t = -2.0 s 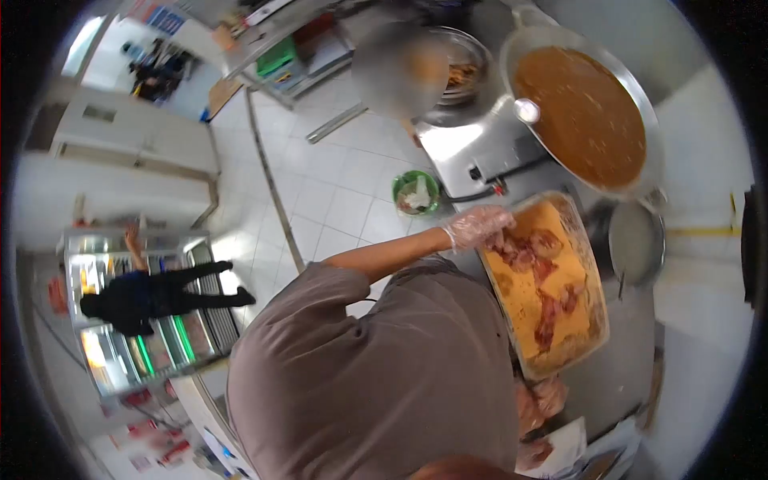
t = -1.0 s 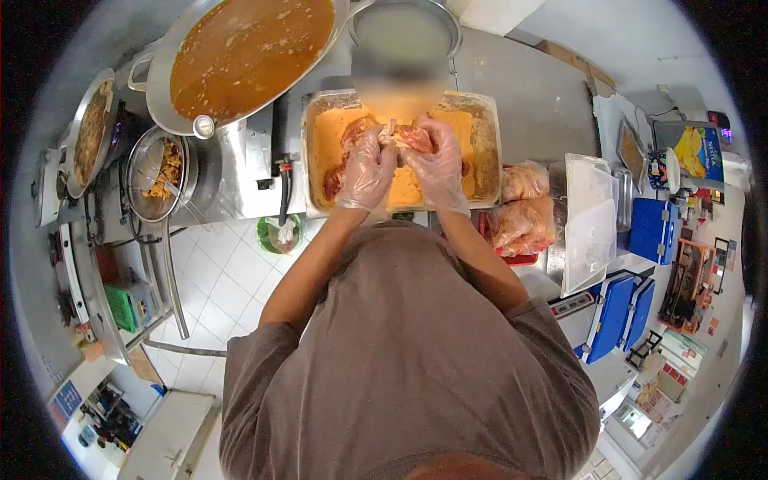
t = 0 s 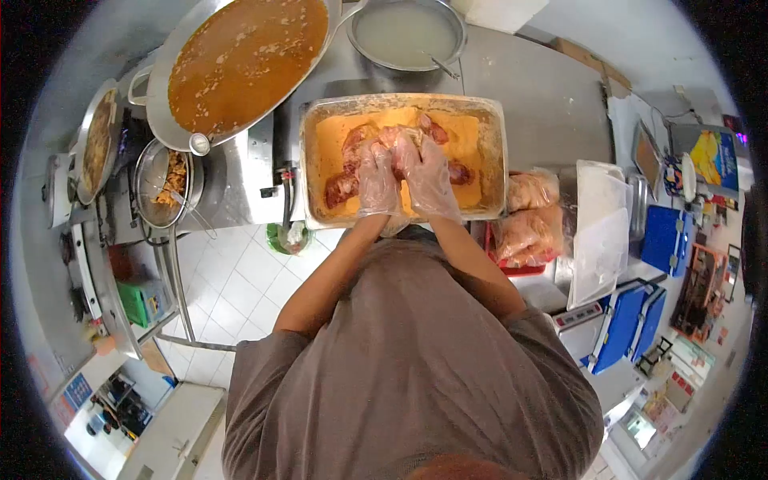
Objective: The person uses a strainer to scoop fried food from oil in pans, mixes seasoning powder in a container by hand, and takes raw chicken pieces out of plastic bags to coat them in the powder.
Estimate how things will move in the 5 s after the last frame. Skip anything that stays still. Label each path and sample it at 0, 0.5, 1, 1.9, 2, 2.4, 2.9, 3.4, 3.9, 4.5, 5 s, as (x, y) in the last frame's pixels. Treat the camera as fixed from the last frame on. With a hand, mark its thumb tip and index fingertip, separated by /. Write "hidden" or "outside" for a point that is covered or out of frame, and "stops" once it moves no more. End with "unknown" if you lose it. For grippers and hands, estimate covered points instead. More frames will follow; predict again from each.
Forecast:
raw chicken piece: (400, 144) (399, 143) (398, 126) (407, 136) (406, 138) (406, 141) (429, 125) (411, 101) (370, 120) (395, 167) (395, 167)
left hand: (384, 147)/(386, 148) (409, 149)/(395, 127) (416, 131)/(404, 116) (389, 131)/(416, 132) (391, 133)/(422, 140) (402, 151)/(402, 150) (409, 150)/(410, 119) (405, 139)/(380, 119) (404, 129)/(415, 132) (405, 168)/(394, 146) (412, 170)/(406, 150)
right hand: (403, 146)/(413, 151) (415, 153)/(424, 145) (430, 126)/(427, 127) (430, 153)/(428, 144) (429, 155)/(426, 146) (422, 161)/(426, 159) (409, 148)/(406, 140) (412, 132)/(396, 130) (432, 168)/(429, 161) (548, 229)/(553, 230) (541, 237)/(540, 236)

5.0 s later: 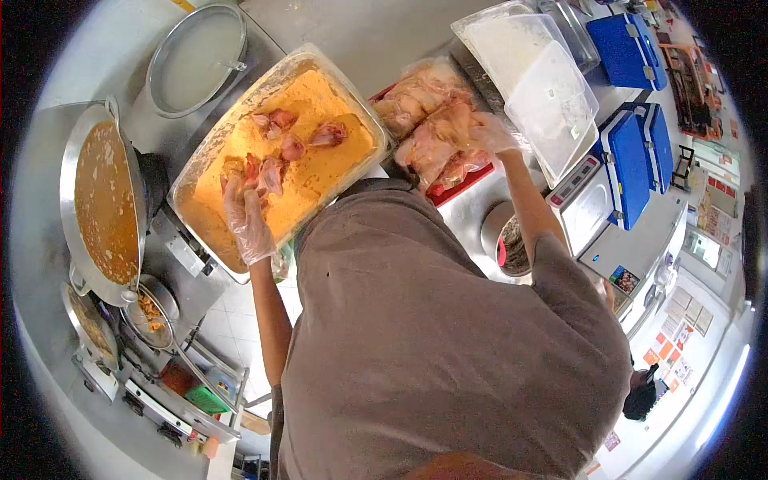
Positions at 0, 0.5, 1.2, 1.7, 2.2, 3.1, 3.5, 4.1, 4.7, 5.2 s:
raw chicken piece: hidden hidden (340, 137) (253, 155) (255, 160) (264, 143) (252, 151) (250, 142) (249, 159) (249, 157)
left hand: (250, 193)/(237, 178) (253, 192)/(240, 178) (287, 180)/(285, 160) (240, 204)/(225, 200) (238, 204)/(233, 205) (258, 184)/(234, 179) (233, 192)/(210, 193) (232, 193)/(206, 185) (236, 203)/(214, 192) (231, 205)/(211, 193)
right hand: (467, 129)/(468, 127) (476, 134)/(480, 133) (326, 168)/(337, 159) (223, 213)/(210, 190) (224, 218)/(224, 199) (228, 188)/(235, 178) (238, 199)/(225, 189) (236, 185)/(236, 181) (251, 221)/(238, 208) (232, 208)/(231, 195)

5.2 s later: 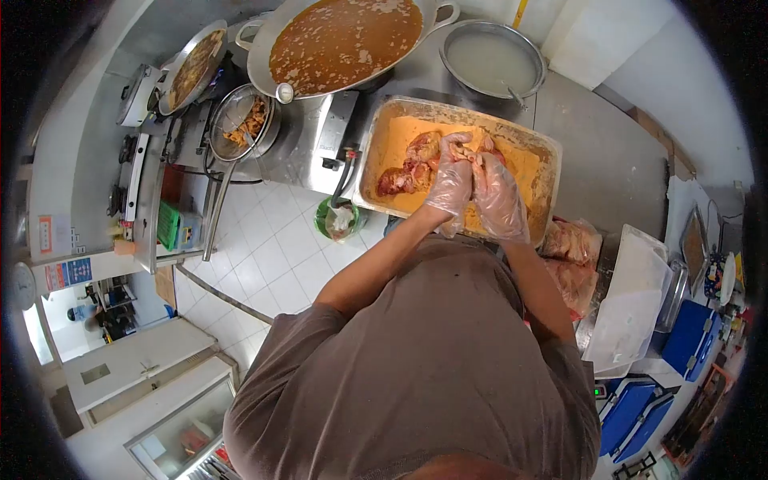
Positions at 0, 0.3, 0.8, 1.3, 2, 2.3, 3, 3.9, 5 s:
raw chicken piece: (470, 154) (467, 154) (447, 176) (450, 158) stops
raw chicken piece: hidden hidden hidden hidden hidden hidden (586, 253) (503, 168) (475, 195)
left hand: (467, 164)/(468, 142) (465, 161)/(466, 141) (454, 158)/(462, 141) (452, 165)/(454, 146) (454, 179)/(457, 166) (456, 180)/(458, 167) (485, 195)/(486, 186) (509, 163)/(502, 169) (476, 160)/(482, 171)
right hand: (478, 168)/(482, 162) (475, 165)/(476, 162) (474, 168)/(471, 166) (576, 256)/(587, 247) (558, 282)/(560, 273) (559, 286)/(560, 280) (574, 250)/(583, 239) (517, 172)/(521, 174) (498, 172)/(482, 172)

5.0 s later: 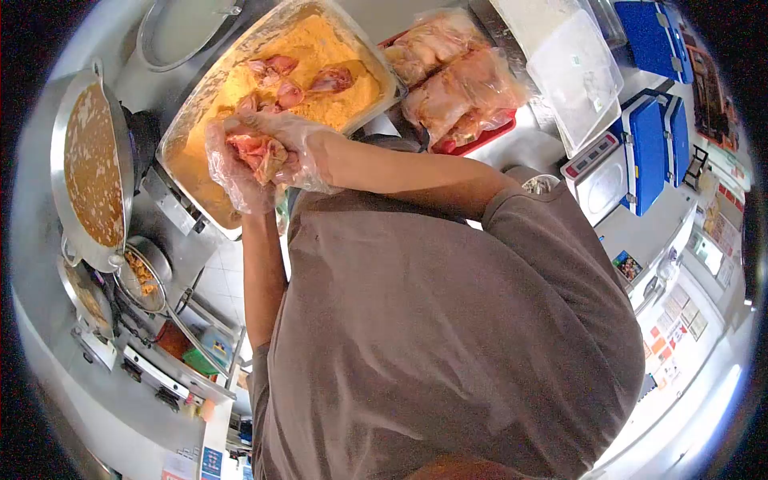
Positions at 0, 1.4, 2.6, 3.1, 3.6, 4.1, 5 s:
raw chicken piece: (258, 154) (202, 226) (209, 235) (201, 231) (220, 172) (240, 127) (240, 127)
raw chicken piece: hidden hidden hidden (535, 84) (487, 47) (320, 91) (252, 97)
left hand: (219, 134)/(241, 125) (170, 235)/(189, 214) (178, 246)/(196, 228) (174, 245)/(190, 225) (189, 185)/(196, 174) (273, 151)/(273, 132) (284, 134)/(265, 109)
right hand: (244, 114)/(236, 134) (483, 94)/(481, 83) (465, 86)/(466, 73) (531, 80)/(546, 77) (489, 39)/(507, 31) (325, 89)/(318, 67) (242, 107)/(247, 87)

